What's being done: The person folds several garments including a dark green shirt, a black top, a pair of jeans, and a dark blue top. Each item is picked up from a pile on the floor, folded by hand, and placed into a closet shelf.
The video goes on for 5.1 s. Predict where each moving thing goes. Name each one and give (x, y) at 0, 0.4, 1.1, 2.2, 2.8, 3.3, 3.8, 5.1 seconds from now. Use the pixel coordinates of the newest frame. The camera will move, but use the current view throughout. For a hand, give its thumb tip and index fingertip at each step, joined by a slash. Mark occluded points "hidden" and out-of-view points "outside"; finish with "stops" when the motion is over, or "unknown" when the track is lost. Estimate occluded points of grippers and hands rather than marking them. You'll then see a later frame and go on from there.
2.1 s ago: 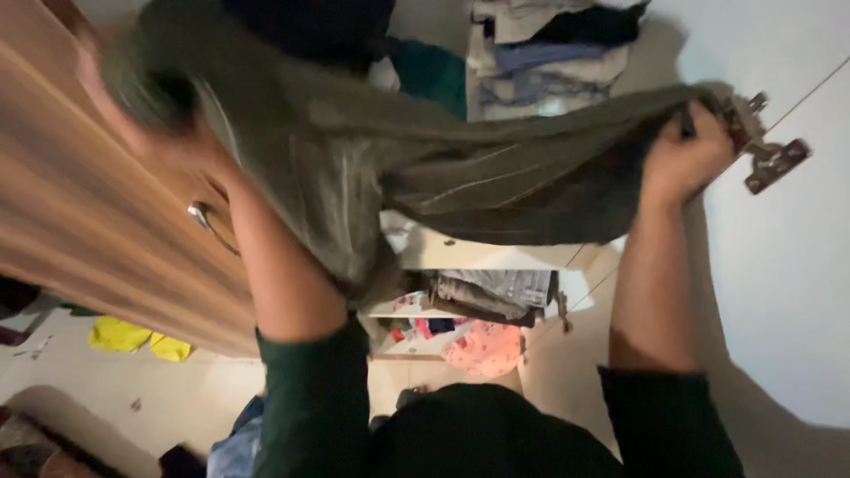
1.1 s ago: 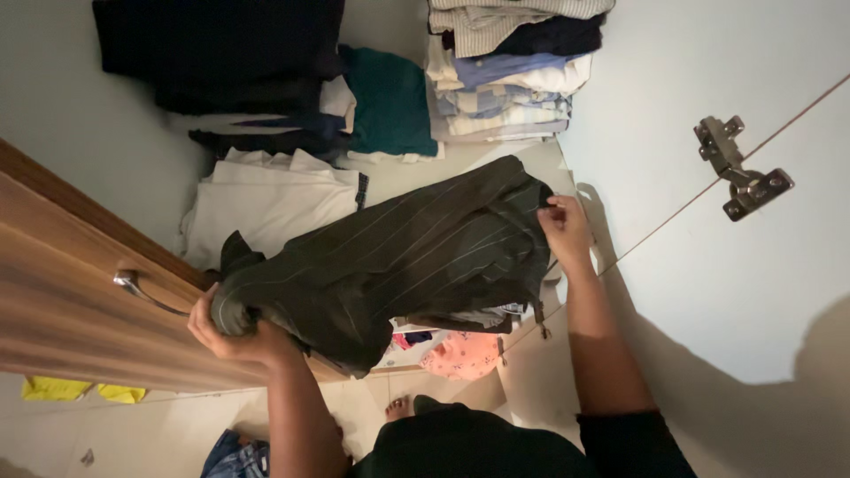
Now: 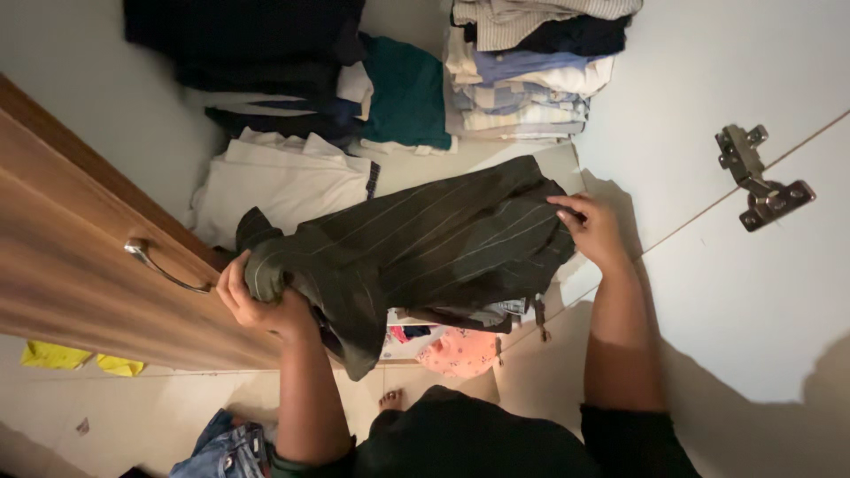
dark green pinstriped shirt: (405, 250) (408, 251) (410, 241) (412, 271) (338, 267) (273, 279) (346, 210) (410, 202)
left hand: (270, 271)/(244, 254) (266, 268)/(245, 256) (195, 350)/(178, 332) (254, 334)/(237, 315) (120, 220)/(145, 183) outside outside (375, 283)/(365, 277)
right hand: (558, 218)/(553, 200) (547, 203)/(554, 195) (627, 81)/(630, 70) (494, 180)/(490, 160) (464, 229)/(470, 182) (496, 252)/(499, 254) (460, 311)/(457, 298) (424, 324)/(432, 298)

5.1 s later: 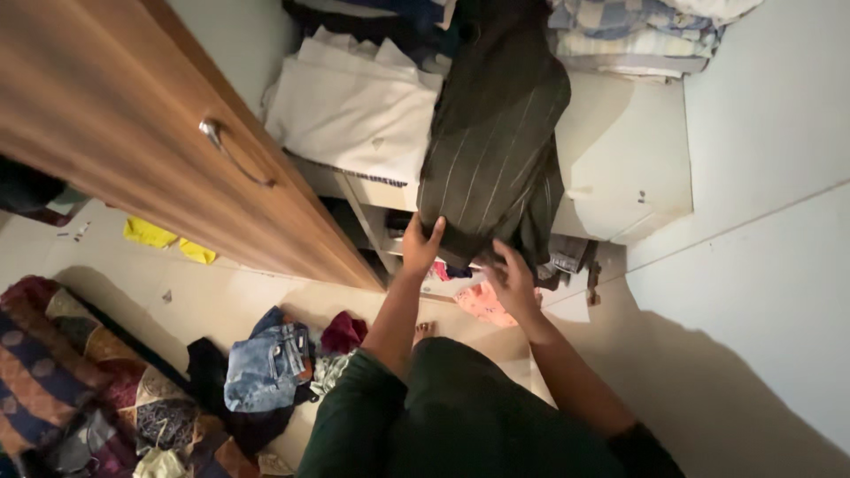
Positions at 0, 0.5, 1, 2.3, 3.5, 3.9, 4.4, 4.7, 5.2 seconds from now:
dark green pinstriped shirt: (494, 139) (495, 141) (503, 101) (515, 132) (518, 141) (511, 143) (487, 88) (513, 46) (559, 53)
left hand: (443, 220)/(434, 212) (459, 251)/(436, 235) (520, 157)/(518, 126) (550, 109)/(552, 66) (508, 131)/(517, 103) (477, 144)/(473, 121) (501, 194)/(501, 168) (475, 172)/(463, 160) (578, 90)/(598, 57)
right hand: (486, 269)/(498, 245) (506, 252)/(521, 247) (546, 159)/(547, 153) (552, 145)/(542, 119) (555, 119)/(568, 96) (539, 96)/(586, 67) (534, 52)/(551, 1) outside (634, 5)/outside

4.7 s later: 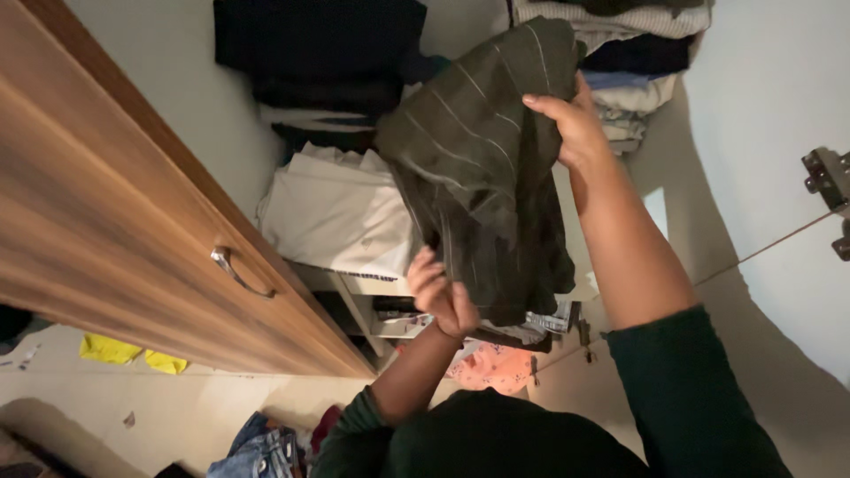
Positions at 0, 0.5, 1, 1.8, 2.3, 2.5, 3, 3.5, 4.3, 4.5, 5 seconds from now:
dark green pinstriped shirt: (485, 166) (519, 163) (503, 224) (488, 229) (490, 222) (496, 209) (492, 221) (498, 201) (499, 186) (506, 188) (520, 214)
left hand: (465, 275)/(455, 268) (537, 188)/(549, 161) (470, 248)/(463, 239) (468, 296)/(465, 307) (519, 290)/(519, 261) (510, 267)/(516, 242) (443, 288)/(437, 285) (541, 227)/(523, 187) (537, 219)/(526, 173) (500, 185)/(480, 149) (481, 194)/(442, 170)
right hand: (531, 102)/(543, 59) (578, 130)/(596, 64) (567, 237)/(565, 212) (514, 282)/(495, 246) (540, 202)/(525, 181) (530, 222)/(511, 215) (524, 283)/(494, 260) (540, 209)/(576, 208) (570, 171)/(595, 150) (534, 183)/(584, 155) (563, 203)/(585, 178)

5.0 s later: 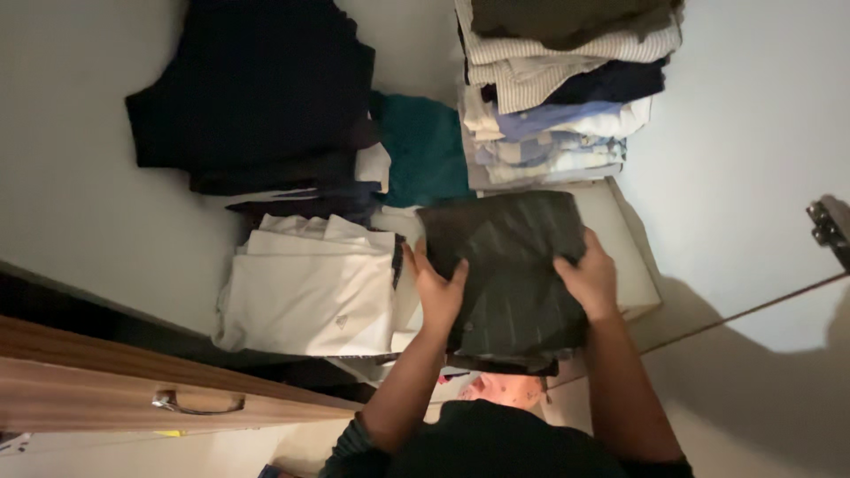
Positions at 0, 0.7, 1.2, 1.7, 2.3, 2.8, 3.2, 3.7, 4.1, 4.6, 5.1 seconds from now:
dark green pinstriped shirt: (511, 276) (531, 291) (549, 269) (694, 0) outside outside outside outside outside stops
left hand: (465, 261)/(418, 237) (505, 304)/(481, 260) (505, 280)/(483, 208) (603, 21)/outside outside outside outside outside (601, 13)/outside (554, 257)/(557, 204) (540, 285)/(511, 237)
right hand: (557, 257)/(576, 225) (566, 269)/(582, 230) (597, 263)/(642, 202) outside outside outside outside outside outside (548, 240)/(569, 195) (534, 258)/(552, 227)

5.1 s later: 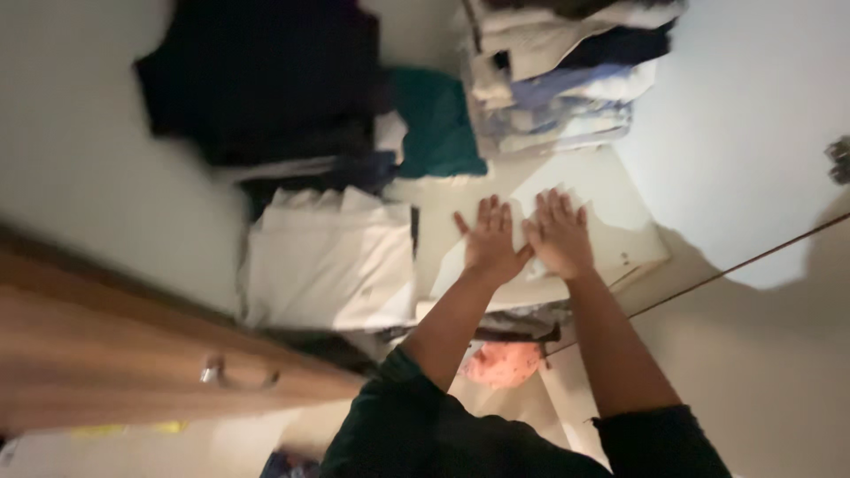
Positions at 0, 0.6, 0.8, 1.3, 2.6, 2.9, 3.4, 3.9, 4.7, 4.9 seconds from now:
left hand: (533, 248)/(505, 204) (460, 402)/(425, 367) outside outside outside outside outside outside outside outside
right hand: (527, 224)/(543, 196) (488, 337)/(503, 289) (427, 424)/(413, 370) outside outside outside outside outside outside outside

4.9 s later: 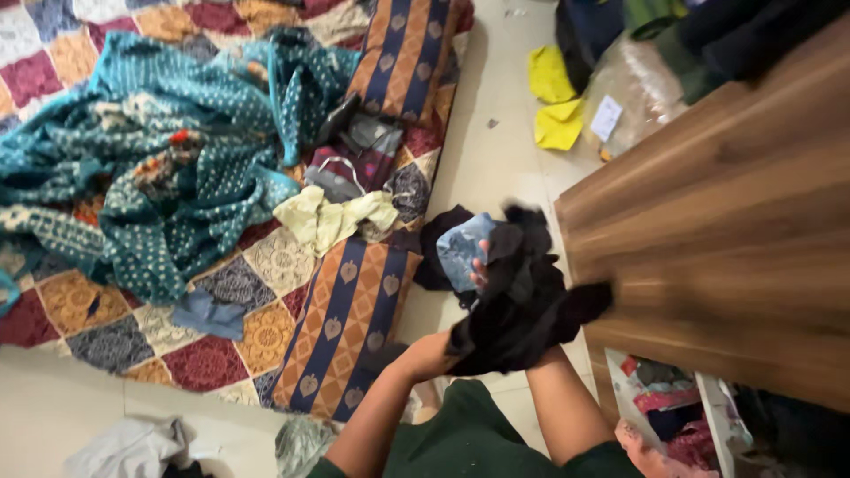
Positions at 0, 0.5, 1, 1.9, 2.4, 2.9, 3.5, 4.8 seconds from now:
black top: (521, 305) (507, 297) (552, 385) (679, 474) outside outside outside outside
left hand: (469, 352)/(465, 334) (395, 246)/(439, 242) (607, 364)/(610, 350) (659, 366)/(665, 359) outside (719, 350)/(705, 337) (656, 445)/(661, 473) outside
right hand: (530, 257)/(500, 241) (627, 314)/(583, 279) (605, 384)/(669, 356) outside outside/(725, 474) outside outside outside

